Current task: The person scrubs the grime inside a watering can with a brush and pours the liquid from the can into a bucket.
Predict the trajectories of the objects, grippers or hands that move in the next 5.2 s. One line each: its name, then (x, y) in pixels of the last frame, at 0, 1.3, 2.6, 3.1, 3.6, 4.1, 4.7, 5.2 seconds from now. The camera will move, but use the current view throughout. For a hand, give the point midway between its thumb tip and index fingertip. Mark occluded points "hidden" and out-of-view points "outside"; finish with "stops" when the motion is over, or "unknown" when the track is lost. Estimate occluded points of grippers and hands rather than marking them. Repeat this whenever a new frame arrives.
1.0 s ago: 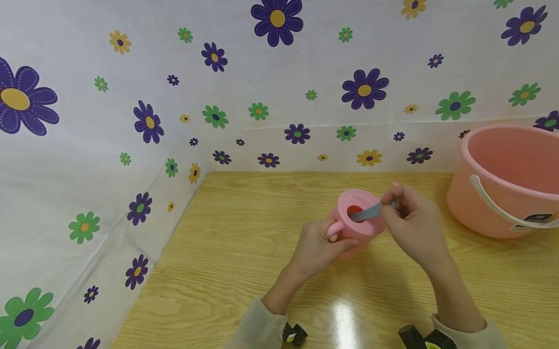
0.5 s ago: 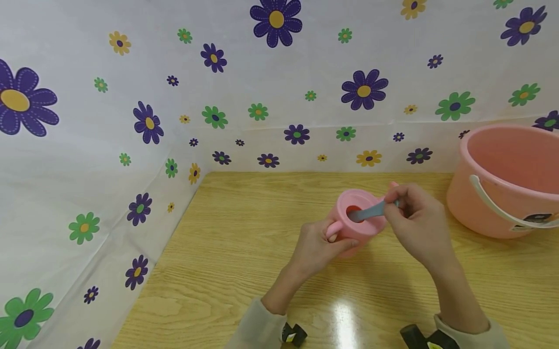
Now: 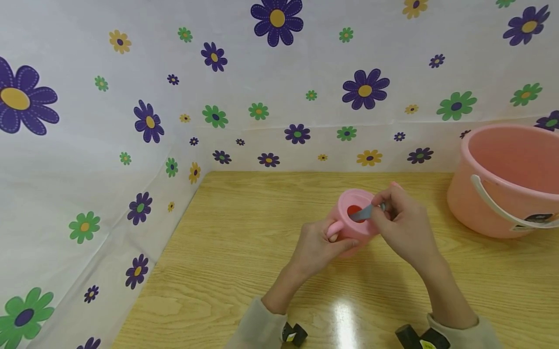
right hand: (362, 206) (367, 196) (353, 204) (362, 202) (362, 202) (351, 207) (349, 208) (357, 199)

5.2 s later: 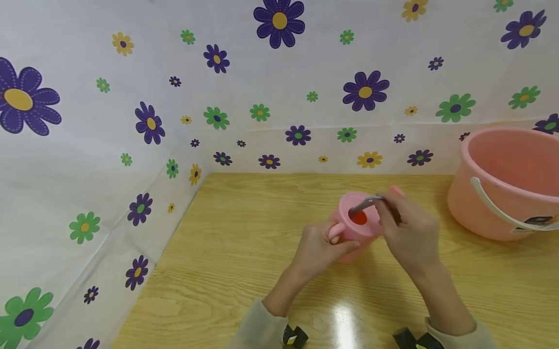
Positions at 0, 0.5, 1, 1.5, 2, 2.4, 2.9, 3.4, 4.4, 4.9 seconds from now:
blue-gray scrub brush: (365, 204) (366, 202) (362, 202) (362, 204) (365, 207) (364, 207) (359, 210) (364, 212) (376, 213) (369, 216)
right hand: (359, 197) (363, 194) (354, 198) (354, 198) (364, 199) (359, 201) (347, 210) (345, 210) (379, 201) (365, 205)

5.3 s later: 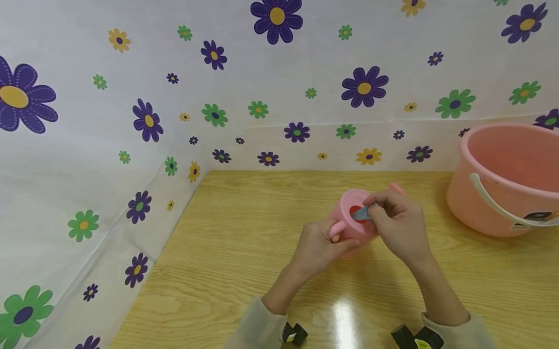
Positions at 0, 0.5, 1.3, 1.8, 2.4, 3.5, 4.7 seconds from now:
right hand: (355, 205) (374, 197) (362, 202) (354, 207) (371, 193) (354, 199) (355, 202)

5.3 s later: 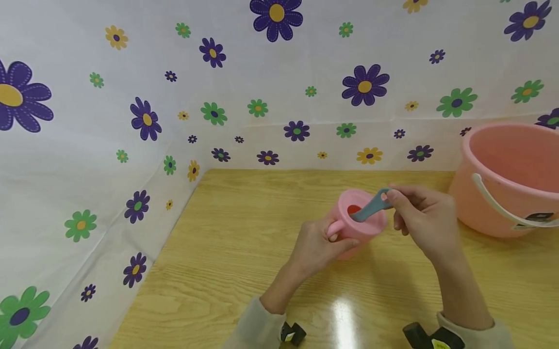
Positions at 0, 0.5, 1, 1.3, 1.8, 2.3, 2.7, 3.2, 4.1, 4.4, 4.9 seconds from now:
blue-gray scrub brush: (372, 206) (373, 206) (363, 210) (368, 209) (375, 207) (365, 214) (360, 215) (360, 215) (370, 209) (366, 212) (361, 214)
left hand: (342, 229) (342, 230) (342, 230) (342, 233) (337, 239) (342, 235) (336, 239) (340, 235) (337, 237) (335, 239) (339, 236)
right hand: (372, 192) (373, 192) (355, 203) (359, 199) (370, 194) (354, 205) (348, 209) (347, 211) (360, 201) (353, 204) (346, 206)

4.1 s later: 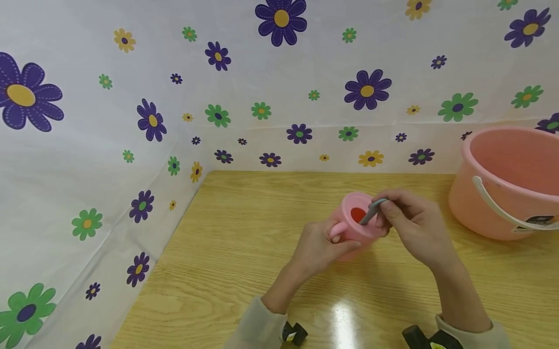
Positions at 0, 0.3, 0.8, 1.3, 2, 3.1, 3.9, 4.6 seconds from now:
right hand: (363, 202) (355, 206) (348, 208) (340, 212) (348, 210) (348, 217) (342, 219) (353, 203)

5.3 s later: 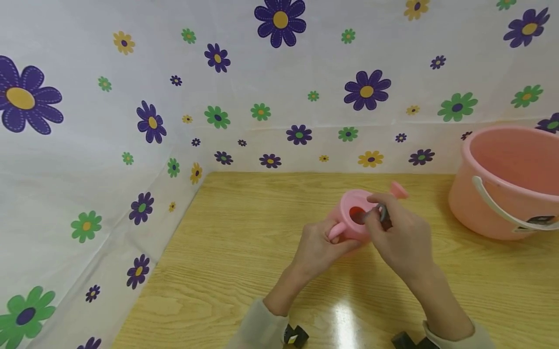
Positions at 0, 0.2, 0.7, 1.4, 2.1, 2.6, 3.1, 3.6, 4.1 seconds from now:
blue-gray scrub brush: (373, 212) (371, 213) (369, 210) (368, 207) stops
left hand: (337, 238) (339, 237) (342, 236) (341, 227) (345, 226) (344, 232) (344, 230) stops

